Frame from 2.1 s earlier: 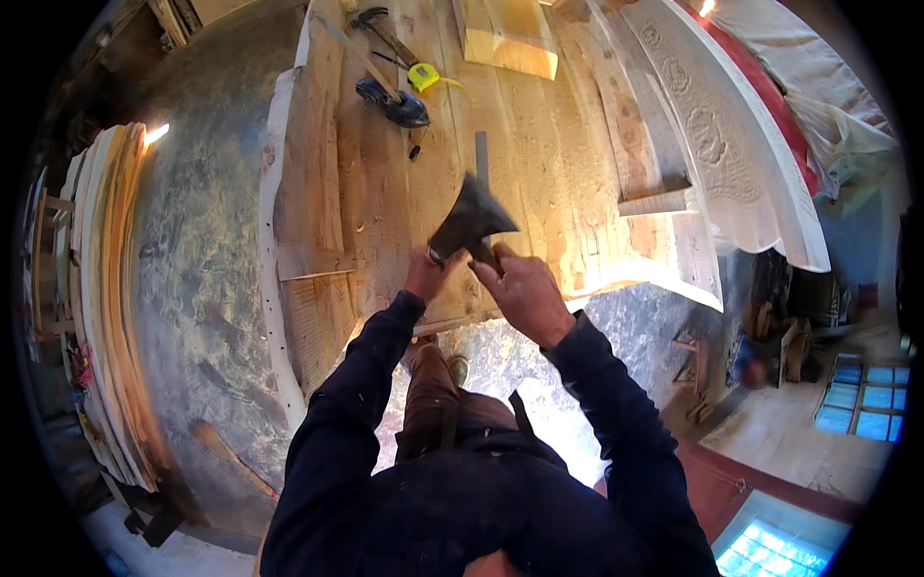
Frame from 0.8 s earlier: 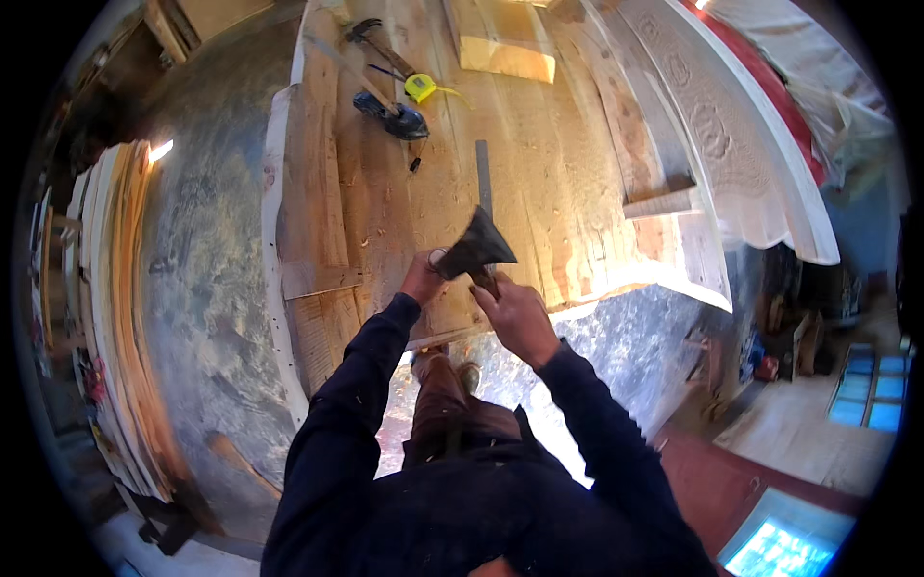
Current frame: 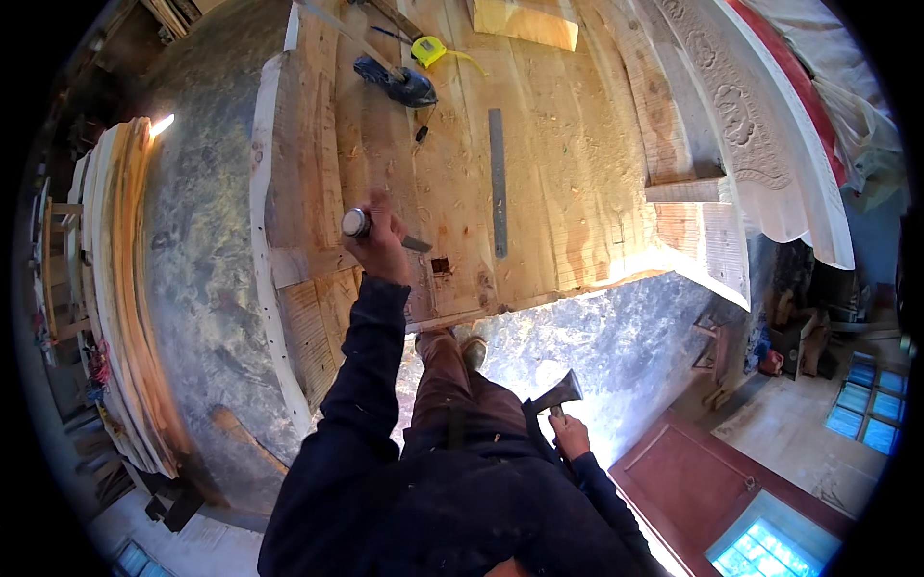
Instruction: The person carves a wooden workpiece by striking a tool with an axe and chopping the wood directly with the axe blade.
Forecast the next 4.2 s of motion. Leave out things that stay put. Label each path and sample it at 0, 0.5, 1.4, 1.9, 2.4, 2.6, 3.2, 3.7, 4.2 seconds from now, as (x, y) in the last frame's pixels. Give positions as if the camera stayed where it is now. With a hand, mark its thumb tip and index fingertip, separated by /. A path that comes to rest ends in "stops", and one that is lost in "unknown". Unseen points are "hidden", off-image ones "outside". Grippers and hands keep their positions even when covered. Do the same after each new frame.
wooden-handled steel axe: (556, 398) (550, 387) (461, 188) (476, 224) (569, 369) (571, 392) (551, 366) (568, 119) (426, 111)
steel chisel with round-topped handle: (383, 232) (412, 243) (433, 235) (438, 242) (468, 326) (462, 318) (422, 245) (429, 230) (435, 228)
left hand: (381, 197)/(383, 215) (429, 216)/(424, 233) (458, 223)/(451, 235) (465, 232)/(460, 226) (499, 349)/(497, 349) (477, 303)/(472, 305) (439, 222)/(432, 244) (455, 213)/(446, 236) (455, 214)/(447, 231)
right hand: (550, 419)/(557, 426) (547, 409)/(555, 417) (473, 233)/(497, 234) (487, 273)/(503, 269) (563, 394)/(563, 400) (566, 409)/(567, 423) (547, 396)/(551, 394) (546, 197)/(538, 200) (436, 194)/(459, 196)

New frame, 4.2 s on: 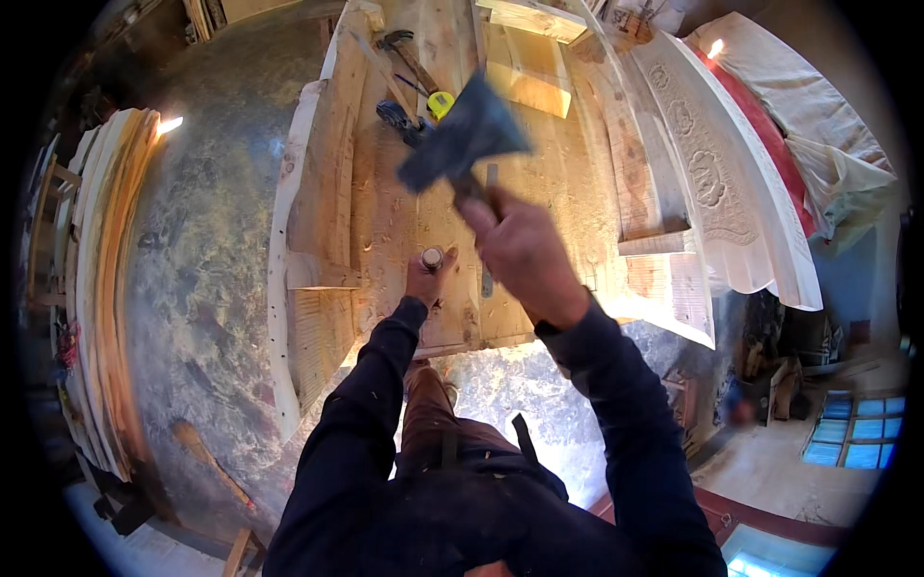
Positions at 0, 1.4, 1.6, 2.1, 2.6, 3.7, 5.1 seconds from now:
wooden-handled steel axe: (462, 149) (637, 106) (445, 200) (461, 216) (544, 362) (568, 278) (549, 376)
left hand: (451, 251)/(442, 267) (451, 233)/(445, 252) (458, 238)/(453, 254) (465, 241)/(455, 259) (471, 218)/(449, 234) (454, 238)/(447, 256) (462, 227)/(447, 241)
right hand: (463, 211)/(475, 219) (613, 137)/(586, 151) (489, 194)/(488, 196) (471, 248)/(484, 246) (537, 386)/(540, 400) (563, 312)/(560, 326) (541, 401)/(541, 414)

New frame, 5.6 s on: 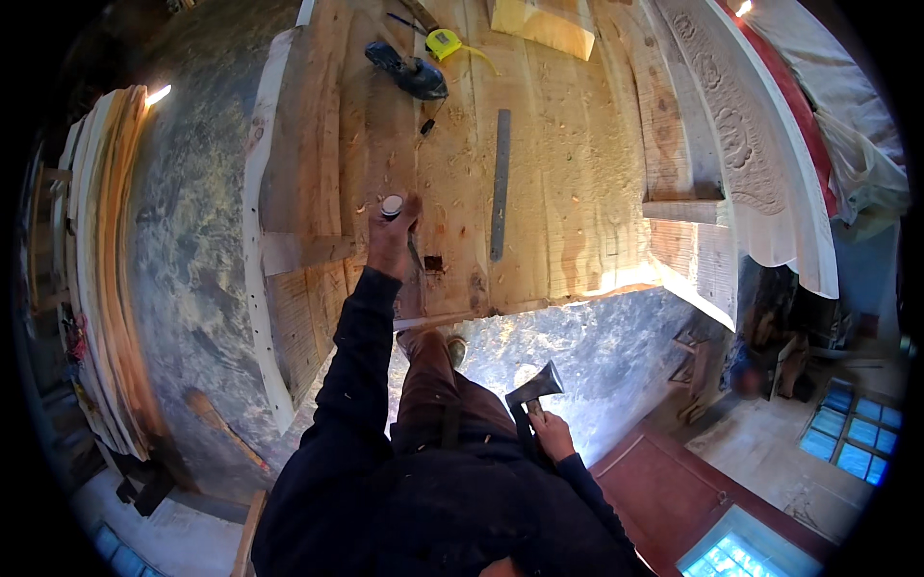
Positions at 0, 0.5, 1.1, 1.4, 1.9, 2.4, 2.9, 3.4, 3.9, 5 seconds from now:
wooden-handled steel axe: (534, 392) (538, 392) (534, 386) (532, 351) (476, 159) (494, 136) (549, 318) (544, 402) (536, 382) (484, 192)
steel chisel with round-topped handle: (400, 226) (407, 238) (411, 238) (415, 239) (415, 232) (436, 232) (387, 262) (433, 309) (403, 258) (427, 235)
left hand: (416, 195)/(409, 209) (420, 199)/(410, 214) (416, 198)/(412, 222) (421, 198)/(416, 225) (430, 209)/(428, 218) (463, 224)/(450, 233) (359, 223)/(366, 250) (451, 287)/(448, 306) (400, 219)/(397, 249) (450, 216)/(449, 223)
right hand: (529, 417)/(536, 424) (536, 417)/(542, 420) (534, 412)/(540, 414) (533, 381)/(544, 390) (473, 241)/(495, 235) (480, 218)/(504, 215) (542, 348)/(542, 355) (540, 423)/(542, 435) (536, 403)/(542, 413) (488, 253)/(507, 245)

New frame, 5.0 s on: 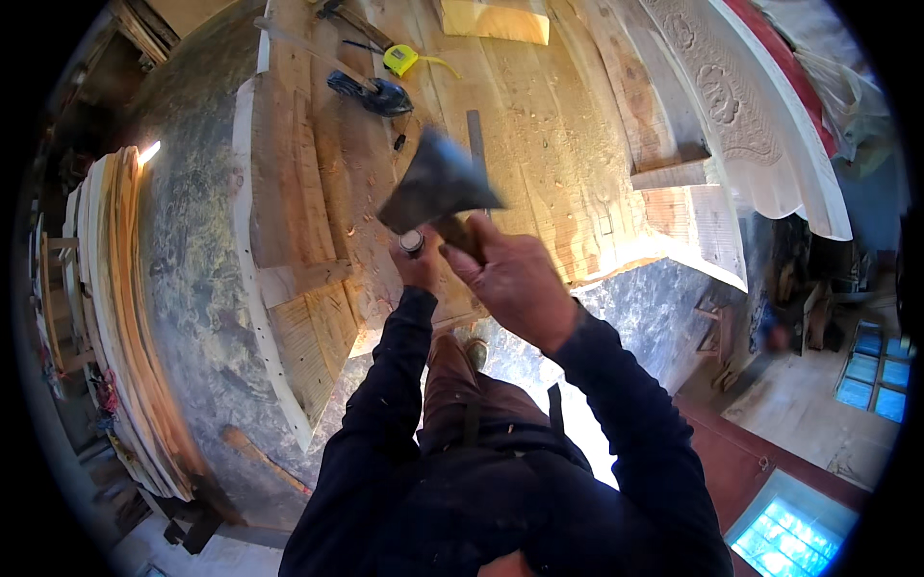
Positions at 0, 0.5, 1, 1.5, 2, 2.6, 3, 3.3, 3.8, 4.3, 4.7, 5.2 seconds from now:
wooden-handled steel axe: (440, 198) (461, 222) (551, 377) (551, 371) (515, 103) (398, 108) (529, 248) (551, 327) (539, 282) (455, 272) (561, 259) (563, 316)
steel chisel with round-topped handle: (413, 247) (419, 243) (377, 267) (400, 251) (399, 233) (412, 232) (395, 251) (406, 228) (414, 257) (435, 262) (444, 265) (459, 309)
left hand: (432, 224)/(433, 231) (445, 239)/(437, 247) (385, 237)/(388, 247) (408, 216)/(409, 238) (417, 207)/(415, 226) (435, 211)/(427, 230) (404, 219)/(404, 234) (409, 182)/(405, 200) (428, 228)/(426, 253) (453, 242)/(449, 262) (464, 239)/(454, 258) (501, 320)/(491, 323)
right hand: (453, 255)/(473, 244) (477, 269)/(495, 263) (552, 401)/(562, 407) (547, 395)/(556, 398) (487, 158)/(491, 162) (391, 184)/(412, 181) (519, 276)/(526, 282) (543, 346)/(548, 360) (533, 310)/(534, 311) (460, 300)/(478, 294) (491, 303)/(492, 285) (556, 335)/(561, 345)

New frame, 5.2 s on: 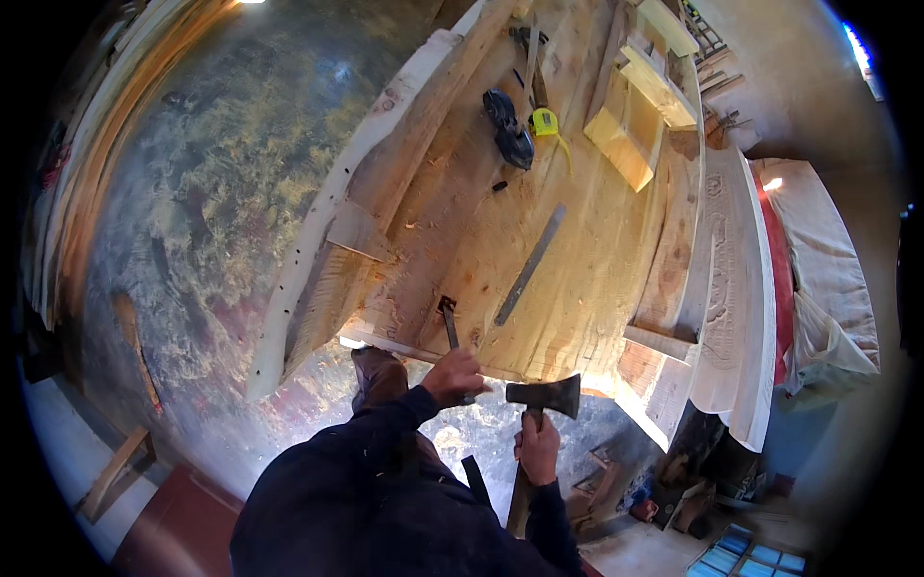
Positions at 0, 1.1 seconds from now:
steel chisel with round-topped handle: (456, 351) (461, 286)
left hand: (488, 380)/(478, 378) (485, 274)/(470, 292)

